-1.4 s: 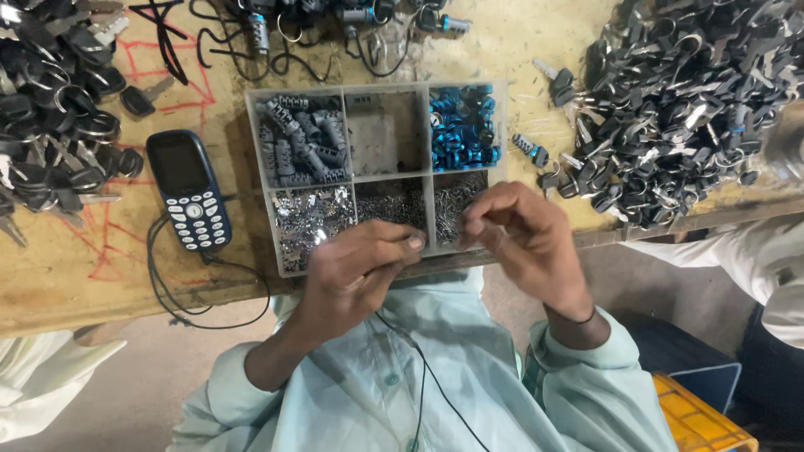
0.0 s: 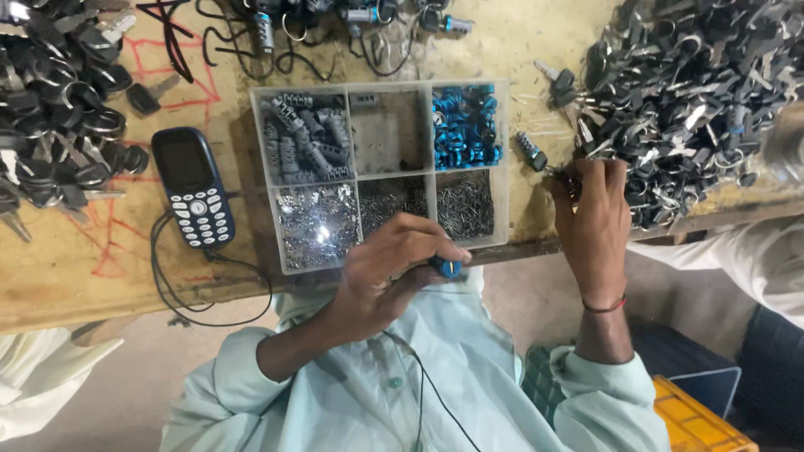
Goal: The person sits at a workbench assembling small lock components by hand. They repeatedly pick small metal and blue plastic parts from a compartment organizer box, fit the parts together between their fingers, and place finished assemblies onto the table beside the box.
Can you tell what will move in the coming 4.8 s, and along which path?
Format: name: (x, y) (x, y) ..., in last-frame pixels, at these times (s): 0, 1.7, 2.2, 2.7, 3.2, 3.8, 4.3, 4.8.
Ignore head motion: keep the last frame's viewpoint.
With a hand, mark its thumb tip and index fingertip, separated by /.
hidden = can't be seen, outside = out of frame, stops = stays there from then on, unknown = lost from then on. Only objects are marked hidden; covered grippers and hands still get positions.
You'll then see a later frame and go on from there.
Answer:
grey lock cylinder with blue cap: (445, 266) (402, 241) (416, 256) (420, 254) (418, 253) (420, 258) (417, 267) (413, 268)
left hand: (444, 276)/(456, 252) (410, 255)/(410, 228) (417, 266)/(422, 241) (418, 268)/(426, 239) (422, 267)/(425, 239) (423, 271)/(430, 244) (418, 280)/(425, 251) (413, 280)/(420, 253)
right hand: (554, 186)/(574, 173) (691, 17)/outside (456, 427)/(429, 431) (462, 419)/(432, 435) unknown

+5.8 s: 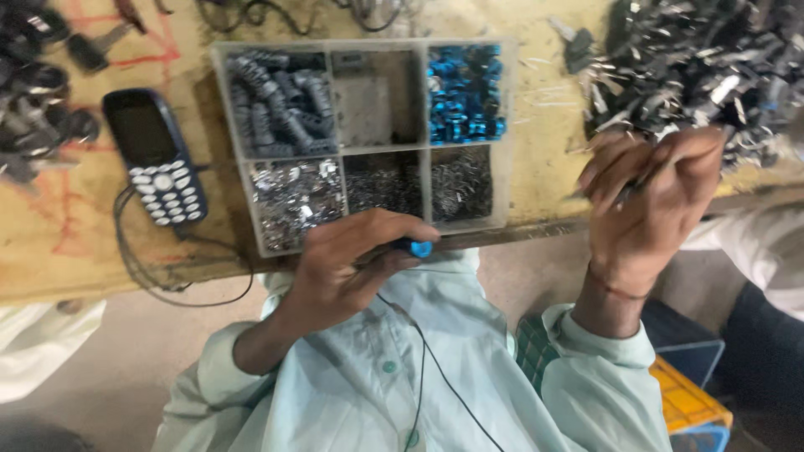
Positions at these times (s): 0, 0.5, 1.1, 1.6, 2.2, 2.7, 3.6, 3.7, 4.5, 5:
grey lock cylinder with blue cap: (416, 249) (425, 238) (434, 227) (431, 238) (448, 219) (430, 219) (442, 217) (442, 218) (445, 256) (490, 184)
pair of black-headed keys on a ring: (628, 186) (550, 207) (470, 229) (454, 237) (462, 212) (459, 239) (450, 187) (449, 190) (458, 254) (502, 200)
left hand: (413, 257)/(420, 231) (400, 259)/(417, 235) (415, 243)/(427, 197) (410, 262)/(415, 241) (432, 261)/(435, 243) (425, 225)/(417, 208) (434, 242)/(423, 191) (433, 241)/(420, 196) (425, 256)/(428, 243) (380, 226)/(379, 199)
right hand: (650, 186)/(648, 180) (463, 244)/(436, 208) (464, 237)/(458, 199) (442, 249)/(453, 220) (459, 229)/(457, 209) (428, 234)/(470, 229) (438, 234)/(455, 202) (446, 230)/(455, 204) (451, 246)/(423, 215) (571, 167)/(597, 129)

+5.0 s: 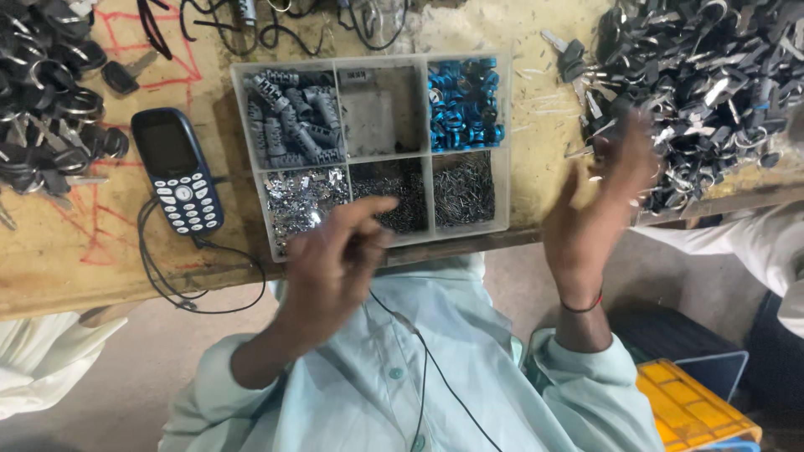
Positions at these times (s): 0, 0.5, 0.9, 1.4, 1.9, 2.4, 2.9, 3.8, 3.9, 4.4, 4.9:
grey lock cylinder with blue cap: (492, 189) (535, 118) stops
pair of black-headed keys on a ring: (504, 205) (545, 152) stops
tiny silver metal plate: hidden hidden hidden (422, 233) (424, 239) (410, 236) (421, 245) (422, 243) (426, 250) (417, 242) (420, 244)
left hand: (387, 233)/(386, 206) (329, 228)/(322, 222) (337, 233)/(333, 209) (408, 237)/(417, 223) (412, 246)/(411, 232) (407, 238)/(406, 229) (415, 247)/(412, 239) (420, 256)/(424, 245) (419, 261)/(424, 247) (408, 243)/(411, 239) (410, 248)/(414, 240)
right hand: (571, 172)/(593, 134) (401, 213)/(404, 202) (402, 215)/(402, 202) (440, 239)/(438, 232) (434, 243)/(440, 223) (464, 208)/(474, 194) (496, 200)/(496, 188) (444, 252)/(432, 245) (438, 262)/(435, 246) (386, 96)/(385, 72) (387, 146)/(384, 127)

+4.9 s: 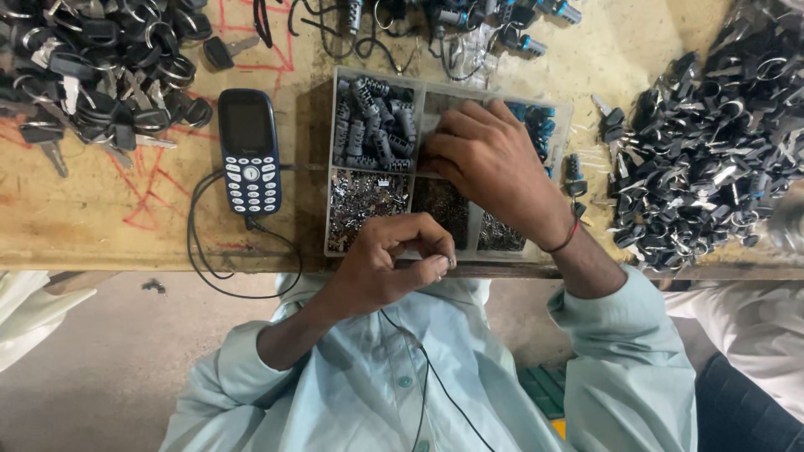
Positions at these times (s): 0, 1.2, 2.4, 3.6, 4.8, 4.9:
grey slotted lock cylinder: hidden (464, 255) (455, 252) (442, 237) (448, 258) (440, 272)
small blue lock cap: hidden hidden hidden (537, 193) (460, 256) (449, 271)
left hand: (441, 265)/(445, 258) (455, 259)/(446, 258) (463, 257)/(468, 248) (441, 249)/(452, 239) (435, 281)/(454, 267) (429, 292)/(441, 277)
right hand: (431, 166)/(433, 148) (496, 265)/(479, 242) (560, 129)/(563, 127) (539, 198)/(546, 181) (472, 258)/(471, 253) (461, 270)/(463, 263)

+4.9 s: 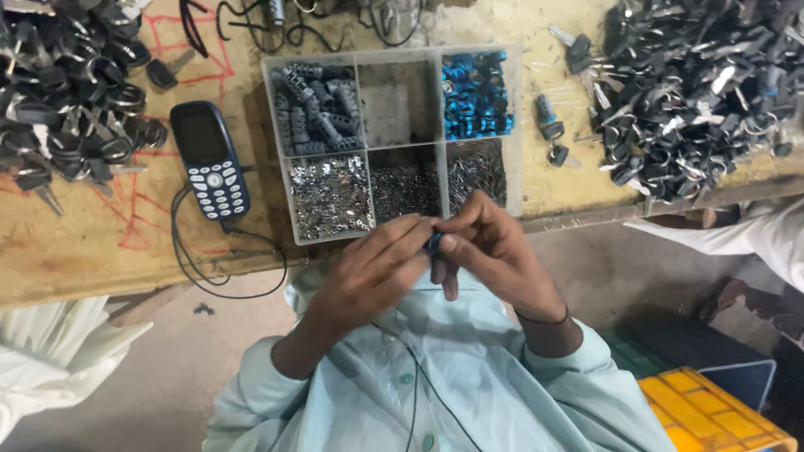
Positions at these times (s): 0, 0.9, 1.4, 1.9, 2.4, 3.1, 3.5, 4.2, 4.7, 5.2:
grey lock cylinder with blue cap: (544, 109) (551, 126) (450, 193) (440, 199) hidden hidden hidden hidden hidden hidden
pair of black-headed keys on a ring: (555, 142) (576, 150) (468, 212) (443, 218) hidden hidden hidden hidden hidden hidden
grey slotted lock cylinder: (426, 245) (444, 247) (440, 233) (436, 238) hidden hidden hidden hidden hidden hidden
small blue lock cap: (435, 242) (452, 247) (448, 232) (444, 236) hidden hidden hidden hidden hidden hidden
left hand: (419, 266)/(423, 249) (457, 252)/(458, 231) (436, 237)/(439, 215) (439, 247)/(434, 219) (359, 218)/(351, 204) (357, 221)/(345, 219) (369, 227)/(364, 215) (417, 220)/(417, 206) (421, 217)/(415, 206) (420, 213)/(413, 203)
right hand: (448, 239)/(449, 232) (559, 159)/(581, 138) (473, 232)/(513, 214) (438, 268)/(462, 214) (464, 180)/(480, 148) (429, 213)/(419, 197) (435, 195)/(430, 188) (442, 206)/(441, 204) stops

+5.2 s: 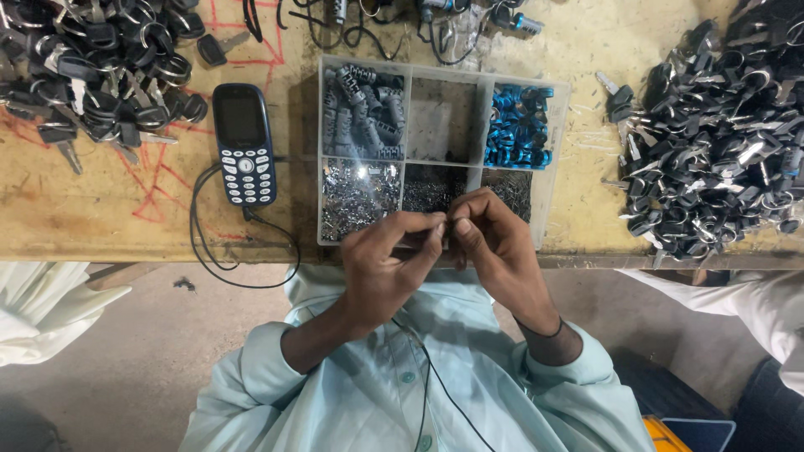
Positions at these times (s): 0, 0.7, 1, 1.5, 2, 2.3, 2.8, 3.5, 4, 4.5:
tiny silver metal plate: (445, 222) (444, 222) (447, 223) (454, 223) (453, 242) (445, 238) (439, 234) (455, 243) (448, 255) (437, 245)
left hand: (439, 230)/(435, 219) (438, 227)/(435, 216) (439, 232)/(436, 222) (445, 231)/(445, 207) (446, 243)/(452, 236) (437, 243)/(443, 237) (431, 236)/(435, 230) (443, 242)/(452, 239) (444, 260)/(442, 251) (429, 246)/(435, 244)
right hand: (460, 222)/(457, 226) (461, 224)/(455, 225) (457, 223)/(454, 222) (467, 220)/(467, 219) (462, 239)/(470, 213) (493, 225)/(499, 213) (501, 215)/(509, 208) (462, 255)/(469, 245) (454, 263)/(459, 256) (425, 163)/(429, 147)

